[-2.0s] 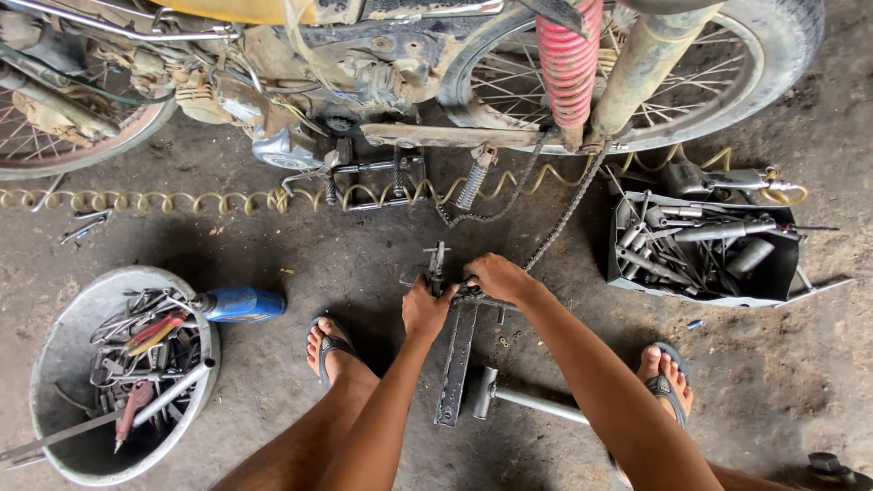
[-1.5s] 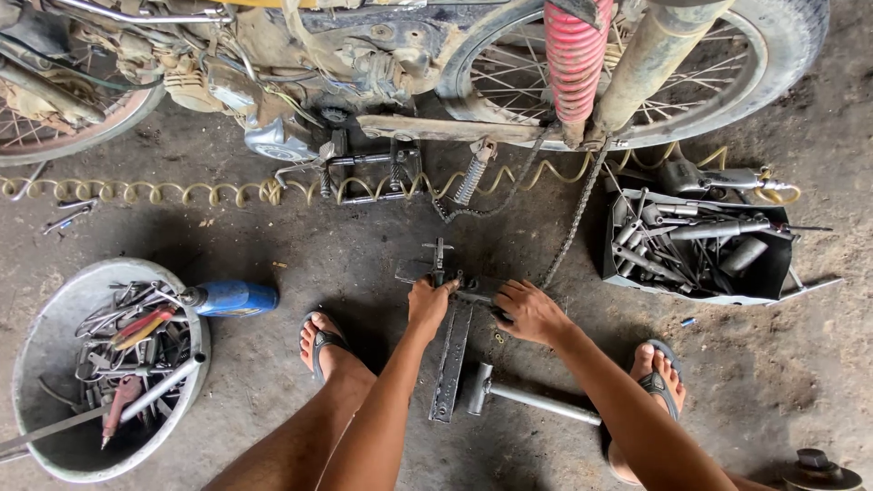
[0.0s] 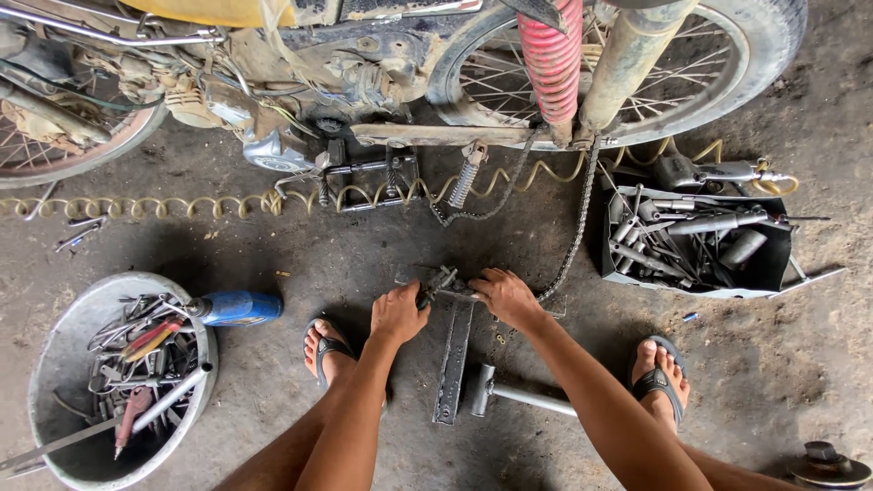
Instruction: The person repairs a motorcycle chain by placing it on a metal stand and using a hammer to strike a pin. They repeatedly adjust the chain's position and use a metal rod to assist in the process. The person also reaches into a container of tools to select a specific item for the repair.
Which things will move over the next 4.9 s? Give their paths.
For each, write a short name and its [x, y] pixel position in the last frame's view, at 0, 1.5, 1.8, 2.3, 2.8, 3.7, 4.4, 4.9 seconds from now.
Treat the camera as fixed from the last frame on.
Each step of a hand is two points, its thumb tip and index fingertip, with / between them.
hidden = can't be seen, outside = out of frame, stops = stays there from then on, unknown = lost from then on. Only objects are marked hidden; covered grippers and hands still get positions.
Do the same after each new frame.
steel hammer with pipe handle: [518, 397] [518, 392] [482, 331] [458, 293] [477, 302] [512, 388] stops
green-handled pliers: [434, 285] [434, 292] [432, 291] [425, 296] [431, 302] [407, 275] [418, 265] [425, 265]
left hand: [427, 305]/[415, 289] [424, 308]/[414, 293] [428, 308]/[418, 285] [424, 307]/[421, 293] [427, 311]/[422, 293] [437, 282]/[425, 284] [444, 282]/[430, 280] [465, 283]/[458, 281]
right hand: [476, 294]/[474, 289] [527, 394]/[530, 385] [481, 343]/[492, 339] [470, 311]/[485, 322] [477, 316]/[494, 334] [485, 317]/[494, 302] [476, 291]/[474, 284] [464, 304]/[468, 303]

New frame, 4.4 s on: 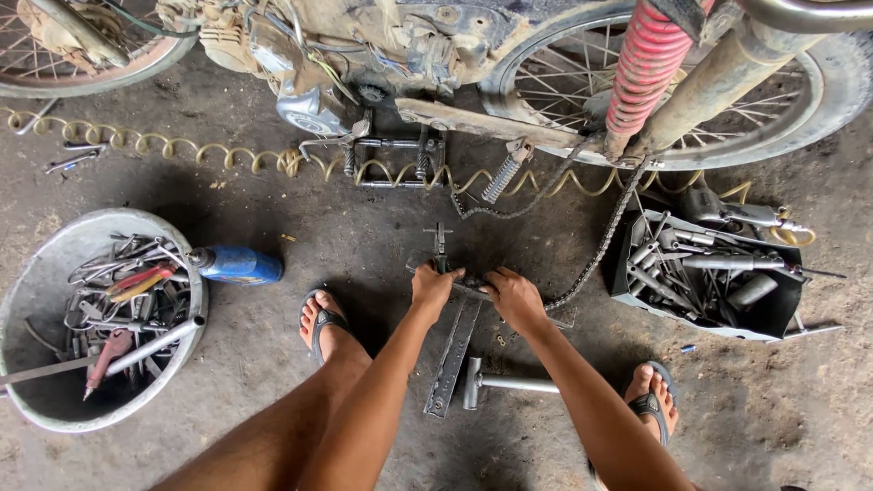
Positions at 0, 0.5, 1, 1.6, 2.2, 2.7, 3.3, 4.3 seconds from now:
motorcycle drive chain: [570, 292] [564, 289] [571, 290] [572, 290] [573, 292] [580, 292] [586, 291] [588, 289]
green-handled pliers: [441, 254] [455, 255] [459, 250] [456, 263] [446, 284] [400, 334] [378, 324] [378, 324]
left hand: [456, 273]/[439, 269] [482, 278]/[475, 275] [493, 284]/[481, 276] [494, 294]/[467, 283] [464, 329]/[453, 308] [385, 346]/[381, 330] [473, 236]/[471, 214] [484, 224]/[475, 236]
right hand: [489, 287]/[487, 280] [481, 300]/[484, 299] [498, 289]/[492, 294] [503, 295]/[499, 297] [497, 299]/[497, 298] [506, 304]/[507, 299] [499, 309]/[502, 299] [495, 303]/[517, 276]

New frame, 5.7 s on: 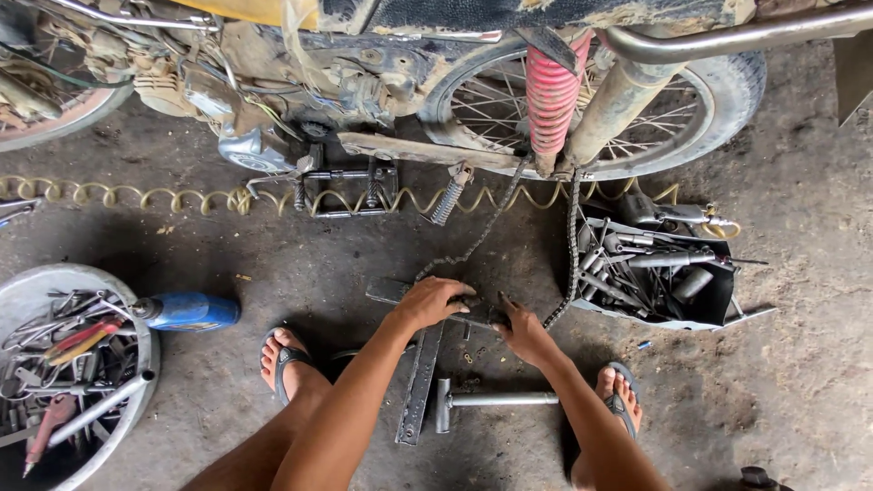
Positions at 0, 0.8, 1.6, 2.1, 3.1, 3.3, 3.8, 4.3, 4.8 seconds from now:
motorcycle drive chain: [562, 307] [559, 301] [561, 304] [560, 304] [546, 310] [543, 311] [546, 313] [538, 300] [548, 303]
left hand: [464, 303]/[472, 291] [470, 305]/[476, 303] [464, 302]/[467, 293] [463, 305]/[464, 295] [416, 234]/[408, 251] [355, 268]/[349, 273] [408, 308]/[410, 288] [444, 284]/[442, 275] [462, 290]/[461, 278]
right hand: [493, 326]/[496, 294] [495, 317]/[488, 306] [490, 318]/[485, 311] [492, 315]/[484, 315] [476, 328]/[482, 309] [475, 324]/[483, 310] [481, 306]/[491, 300] [469, 279]/[470, 280] [486, 309]/[494, 305]

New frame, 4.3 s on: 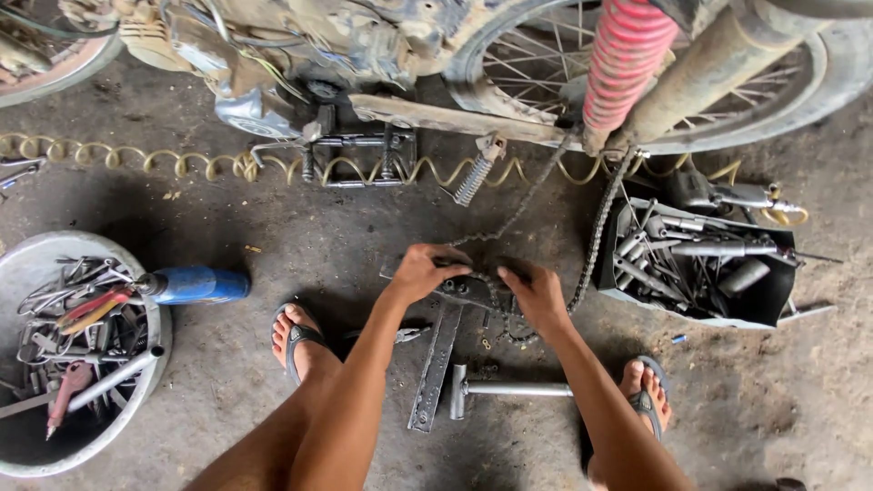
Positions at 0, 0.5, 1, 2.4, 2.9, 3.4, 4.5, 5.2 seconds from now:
left hand: [471, 273]/[469, 262] [489, 279]/[488, 265] [459, 247]/[439, 258] [481, 263]/[453, 234] [468, 245]/[460, 239] [473, 245]/[467, 235] [490, 258]/[475, 251] [484, 256]/[467, 244]
right hand: [500, 271]/[500, 270] [513, 301]/[520, 295] [495, 344]/[502, 334] [510, 340]/[516, 329] [517, 335]/[523, 329] [525, 323]/[528, 315] [494, 319]/[501, 315] [487, 314]/[494, 309]

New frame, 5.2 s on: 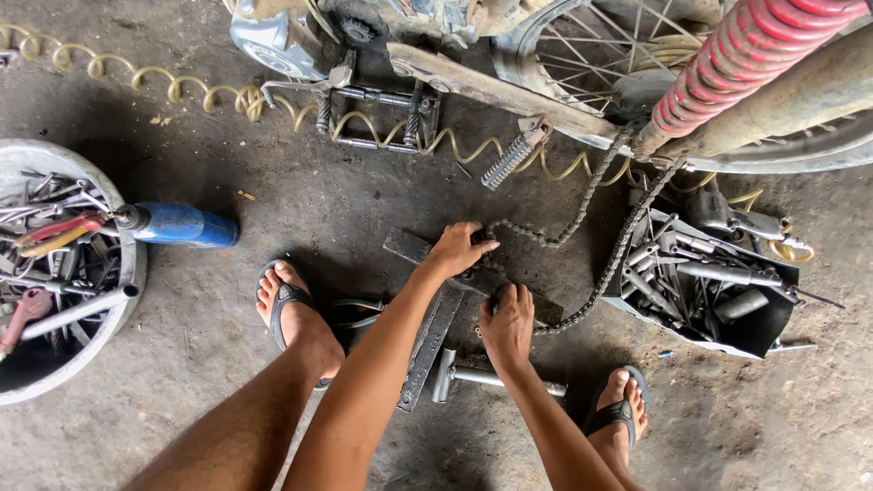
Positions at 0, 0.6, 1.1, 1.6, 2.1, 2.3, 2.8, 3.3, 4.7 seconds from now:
right hand: [489, 303]/[497, 299] [498, 308]/[503, 301] [503, 295]/[504, 295] [505, 299]/[516, 296] [497, 304]/[508, 299] [495, 304]/[511, 297] [506, 293]/[508, 300] [504, 292]/[510, 299] [495, 291]/[509, 298]

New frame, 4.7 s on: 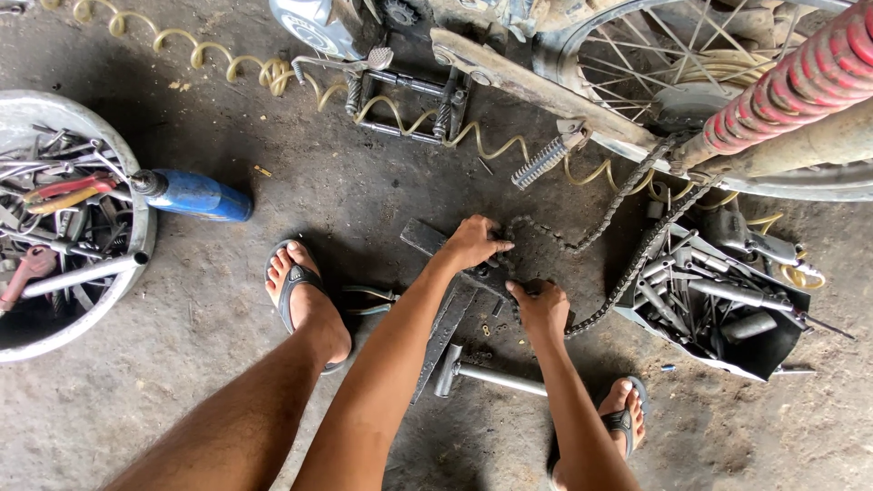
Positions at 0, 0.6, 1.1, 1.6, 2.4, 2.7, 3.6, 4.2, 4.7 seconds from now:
motorcycle drive chain: [596, 318] [592, 317] [588, 318] [590, 316] [594, 308] [597, 305] [600, 298] stops
steel hammer with pipe handle: [486, 375] [486, 375] [484, 373] [532, 371] [541, 313] [550, 310] [538, 299] [547, 302] [555, 292]
right hand: [506, 291]/[518, 299] [511, 284]/[517, 299] [486, 379]/[489, 355] [525, 384]/[545, 379] [538, 323]/[543, 323] [545, 319]/[545, 314] [532, 311]/[547, 326] [538, 311]/[547, 326] [546, 301]/[553, 323]

